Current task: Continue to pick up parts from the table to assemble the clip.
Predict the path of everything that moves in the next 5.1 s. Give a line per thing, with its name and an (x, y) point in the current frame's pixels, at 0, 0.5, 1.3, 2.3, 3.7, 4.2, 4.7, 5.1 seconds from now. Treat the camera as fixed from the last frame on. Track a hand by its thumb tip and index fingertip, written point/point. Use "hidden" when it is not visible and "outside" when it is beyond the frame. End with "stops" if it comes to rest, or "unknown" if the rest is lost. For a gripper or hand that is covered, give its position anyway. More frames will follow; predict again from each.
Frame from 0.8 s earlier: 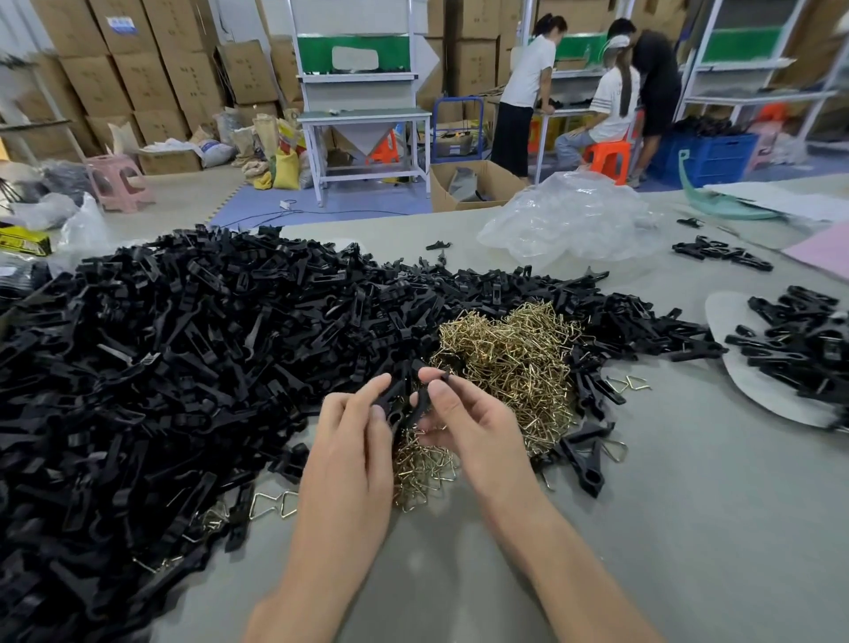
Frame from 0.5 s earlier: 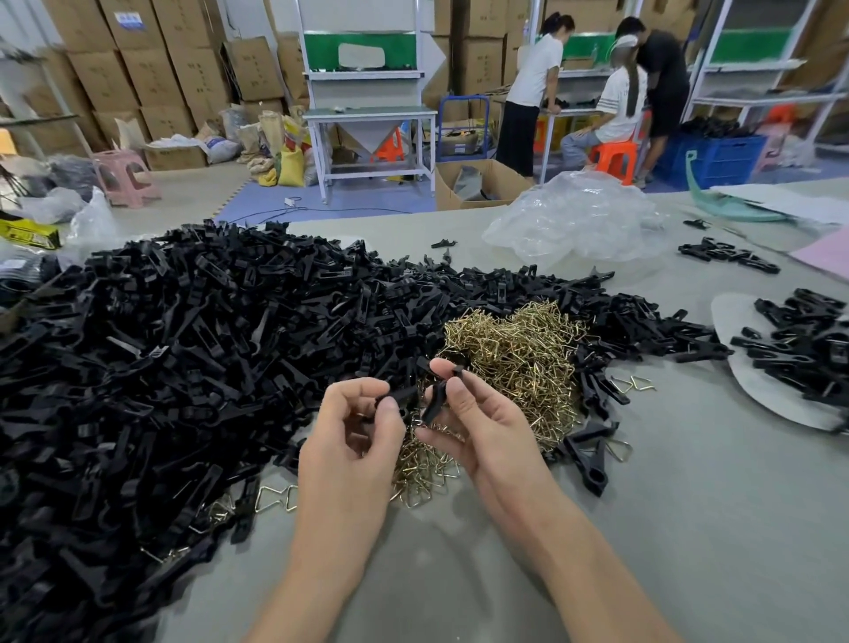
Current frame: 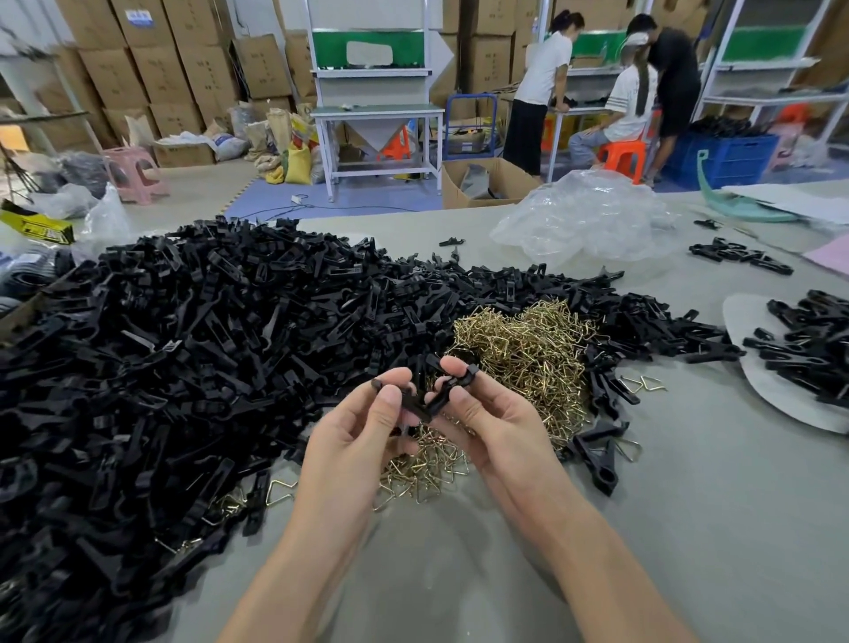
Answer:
black plastic clip half: (403, 399) (404, 413) (402, 393) (418, 391) (523, 347) (553, 340) (438, 396) (444, 389)
black plastic clip half: (447, 391) (440, 395) (434, 395) (433, 397) (528, 361) (561, 352) (453, 405) (461, 395)
gold wire spring: hidden hidden hidden hidden hidden (487, 391) (465, 388) (444, 385)
left hand: (396, 392)/(414, 374) (393, 390)/(394, 362) (405, 399)/(412, 379) (411, 403)/(411, 380) (484, 394)/(481, 364) (479, 384)/(486, 381) (424, 404)/(436, 392) (416, 395)/(428, 382)
right hand: (448, 392)/(439, 363) (442, 394)/(430, 364) (431, 402)/(422, 370) (429, 407)/(422, 374) (538, 359)/(530, 339) (568, 353)/(561, 336) (458, 394)/(439, 376) (468, 385)/(445, 370)

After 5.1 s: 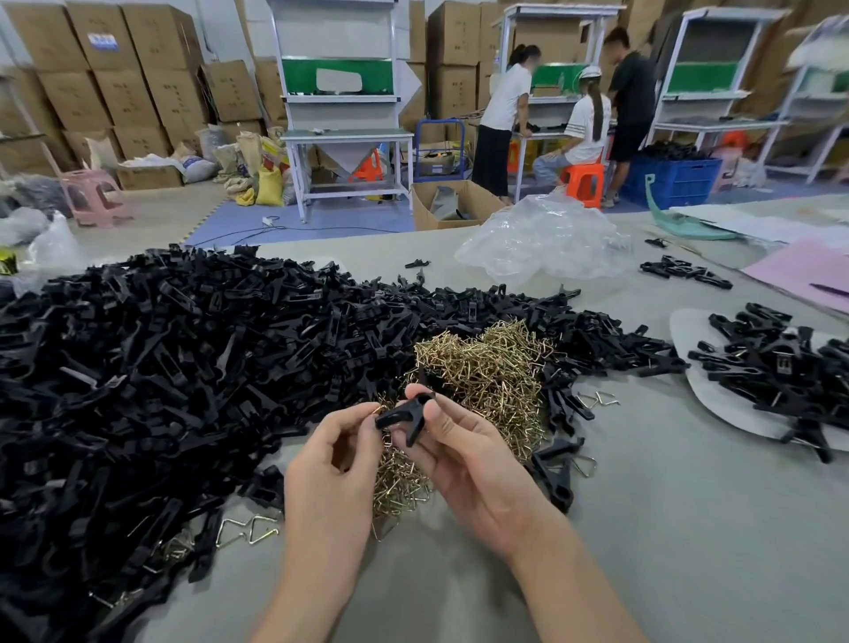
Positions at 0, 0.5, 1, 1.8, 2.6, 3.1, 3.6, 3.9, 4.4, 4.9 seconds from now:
black plastic clip half: (398, 415) (433, 389) (404, 405) (393, 413) (437, 441) (435, 449) (407, 420) (402, 425) (428, 429) hidden
black plastic clip half: (415, 420) (441, 400) (414, 417) (402, 424) (447, 440) (445, 445) (414, 424) (410, 426) (440, 433) hidden
gold wire spring: (400, 411) (368, 409) (398, 429) (386, 433) (439, 458) hidden hidden hidden hidden hidden
left hand: (372, 422)/(383, 410) (378, 413)/(383, 426) (391, 424)/(400, 418) (382, 430)/(386, 445) (438, 467)/(445, 414) (433, 461)/(448, 429) (394, 428)/(417, 415) (417, 429)/(407, 415) (442, 459)/(429, 427) (799, 314)/(714, 269)
right hand: (422, 411)/(400, 396) (448, 397)/(435, 374) (423, 410)/(406, 387) (410, 417)/(396, 392) (439, 406)/(425, 428) (440, 419)/(422, 432) (415, 407)/(391, 398) (416, 411)/(408, 394) (453, 417)/(440, 378) (762, 372)/(743, 344)

